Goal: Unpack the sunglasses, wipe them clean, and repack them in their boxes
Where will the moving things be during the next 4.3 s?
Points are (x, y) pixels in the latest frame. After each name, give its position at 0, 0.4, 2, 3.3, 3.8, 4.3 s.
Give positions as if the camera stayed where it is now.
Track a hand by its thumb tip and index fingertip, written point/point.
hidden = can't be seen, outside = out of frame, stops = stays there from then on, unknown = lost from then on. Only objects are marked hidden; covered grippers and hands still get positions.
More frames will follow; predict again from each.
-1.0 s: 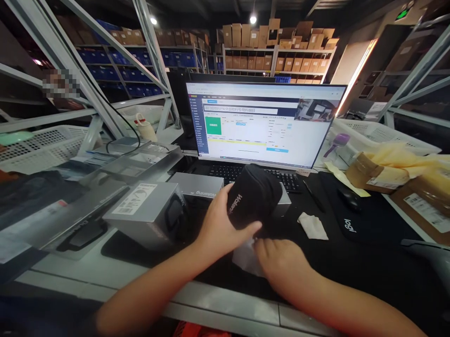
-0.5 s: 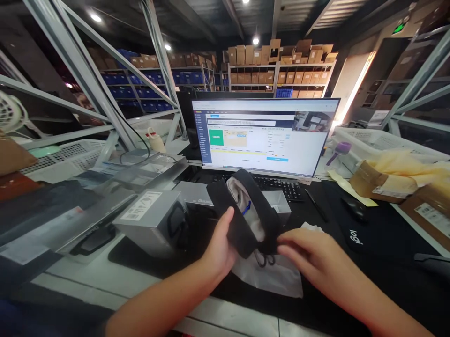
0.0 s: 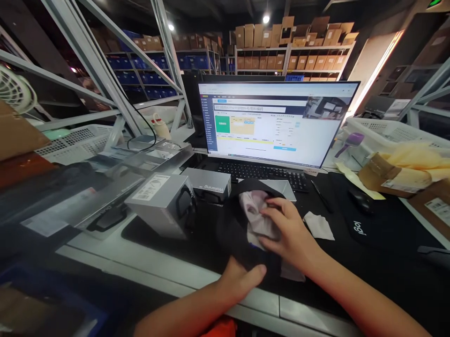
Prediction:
black zippered glasses case: (245, 227) (241, 246) (255, 234) stops
grey drawstring pouch: (259, 215) (262, 221) (261, 193) (259, 198) (255, 203) (254, 206)
right hand: (266, 233)/(260, 212) (276, 217)/(269, 219) unknown

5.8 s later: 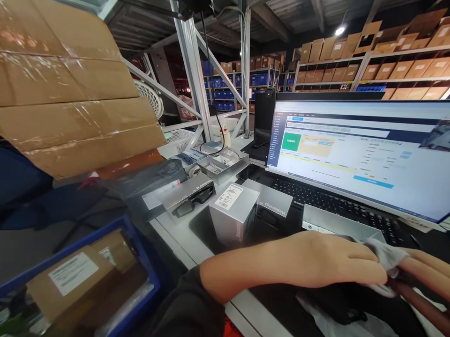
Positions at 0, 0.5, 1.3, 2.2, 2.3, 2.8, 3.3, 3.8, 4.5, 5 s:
grey drawstring pouch: (383, 262) (376, 243) (300, 223) (284, 222) stops
clear-framed glasses: hidden hidden outside (383, 209) (376, 208) (389, 206) (345, 206) (335, 191) (358, 196) (372, 222)
left hand: (366, 278)/(373, 286) (354, 265)/(353, 206) (283, 220)/(293, 216) (354, 223)/(371, 226) (345, 208)/(354, 216) (333, 201)/(333, 195) (351, 220)/(332, 200) (336, 204)/(322, 186) (351, 220)/(359, 193) (354, 238)/(391, 209)

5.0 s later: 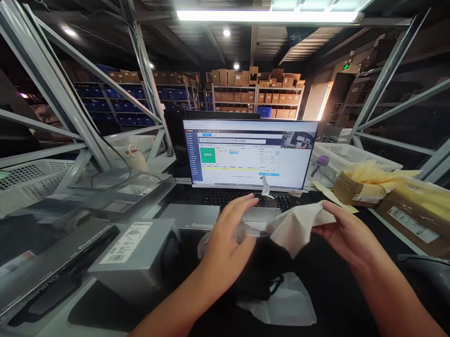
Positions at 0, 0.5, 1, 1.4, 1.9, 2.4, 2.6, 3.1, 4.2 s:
clear-framed glasses: (255, 213) (265, 217) (279, 218) (279, 219) (280, 221) (279, 226) (279, 225) (275, 227) (285, 231)
white cleaning cloth: (297, 227) (271, 225) (287, 227) (285, 230) (283, 238) (281, 238) (289, 246) (277, 242) (301, 237)
left hand: (249, 231)/(259, 201) (253, 237)/(266, 205) (265, 243)/(284, 214) (263, 240)/(279, 214) (259, 241)/(280, 217) (260, 241)/(281, 217) (259, 245)/(283, 220) (263, 240)/(278, 214) (261, 247)/(285, 221)
right hand: (321, 199)/(316, 205) (285, 252)/(274, 261) (285, 226)/(307, 237) (277, 239)/(306, 253) (278, 242)/(304, 253) (277, 241)/(306, 259) (283, 235)/(311, 242) (272, 241)/(300, 263) (311, 237)/(311, 240)

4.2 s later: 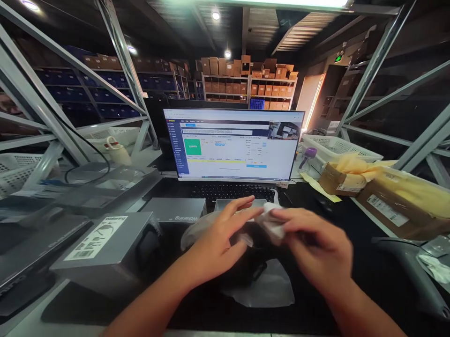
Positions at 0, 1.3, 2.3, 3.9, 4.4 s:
clear-framed glasses: (262, 220) (250, 234) (240, 211) (315, 274) (323, 289)
white cleaning cloth: (273, 225) (269, 238) (309, 215) (310, 240) (310, 240)
small clear spray bottle: hidden hidden hidden outside (362, 300)
left hand: (239, 237)/(262, 210) (237, 234)/(248, 222) (223, 214)/(227, 198) (315, 264)/(339, 282) (320, 274)/(341, 298)
right hand: (286, 225)/(283, 227) (258, 247)/(275, 247) (314, 206)/(314, 202) (434, 272)/outside (355, 317)/(330, 272)

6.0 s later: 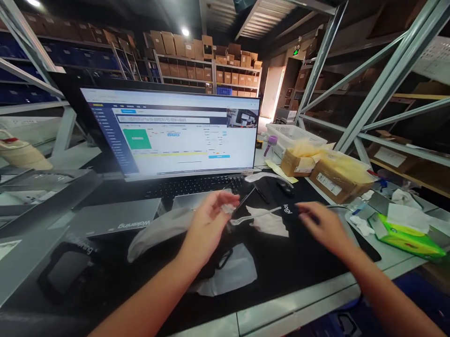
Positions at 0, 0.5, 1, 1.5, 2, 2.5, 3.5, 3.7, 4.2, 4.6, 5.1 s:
clear-framed glasses: (238, 199) (254, 211) (249, 208) (237, 200) (233, 202) (227, 210) (236, 216) (230, 223) (232, 229) (231, 189) (234, 193)
white cleaning cloth: (269, 222) (270, 233) (235, 227) (227, 212) (229, 213) (245, 199) (297, 181) (244, 221) (236, 241) (244, 202) (231, 216)
left hand: (235, 205)/(234, 198) (232, 216)/(238, 203) (230, 218)/(236, 215) (219, 216)/(224, 200) (213, 215)/(217, 192) (215, 214)/(220, 192) (210, 218)/(227, 200) (213, 219)/(224, 203) (224, 220)/(234, 209) (215, 220)/(215, 191) (224, 219)/(229, 205)
right hand: (307, 215)/(303, 202) (272, 223)/(268, 225) (232, 246)/(226, 239) (217, 223)/(220, 215) (225, 219)/(222, 214) (241, 201)/(235, 202) (282, 197)/(274, 187) (251, 222)/(236, 219) (240, 237)/(243, 247) (242, 208)/(235, 207) (229, 227)/(231, 230)

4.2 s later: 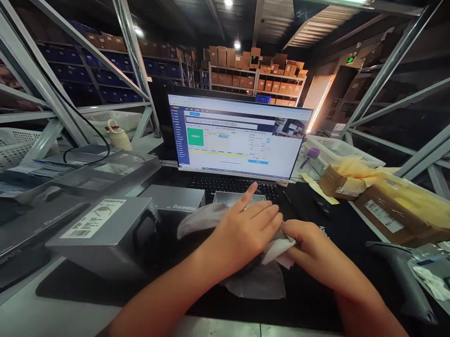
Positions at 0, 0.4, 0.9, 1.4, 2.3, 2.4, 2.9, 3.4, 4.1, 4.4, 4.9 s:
clear-framed glasses: (278, 236) (281, 196) (282, 200) (283, 206) (292, 202) (289, 203) (284, 201) (286, 202) (287, 202) (284, 201) (293, 204)
white cleaning cloth: (278, 249) (293, 212) (277, 222) (305, 219) (305, 220) (291, 221) (284, 220) (285, 219) (296, 220) (293, 221) (316, 218)
left hand: (272, 224)/(283, 216) (261, 222)/(268, 195) (268, 223)/(277, 211) (266, 222)/(283, 217) (275, 226)/(283, 222) (272, 225)/(280, 221) (273, 224)/(278, 221) (270, 222)/(271, 224) (277, 225)/(282, 217) (271, 223)/(277, 214) (275, 225)/(285, 218)
right hand: (282, 246)/(286, 257) (290, 218)/(284, 215) (273, 232)/(276, 236) (303, 199)/(297, 201) (305, 207)/(297, 206) (283, 217)/(283, 214) (278, 214)/(278, 210) (278, 212)/(277, 209) (294, 208)/(288, 207) (281, 216)/(283, 216) (313, 196)/(302, 197)

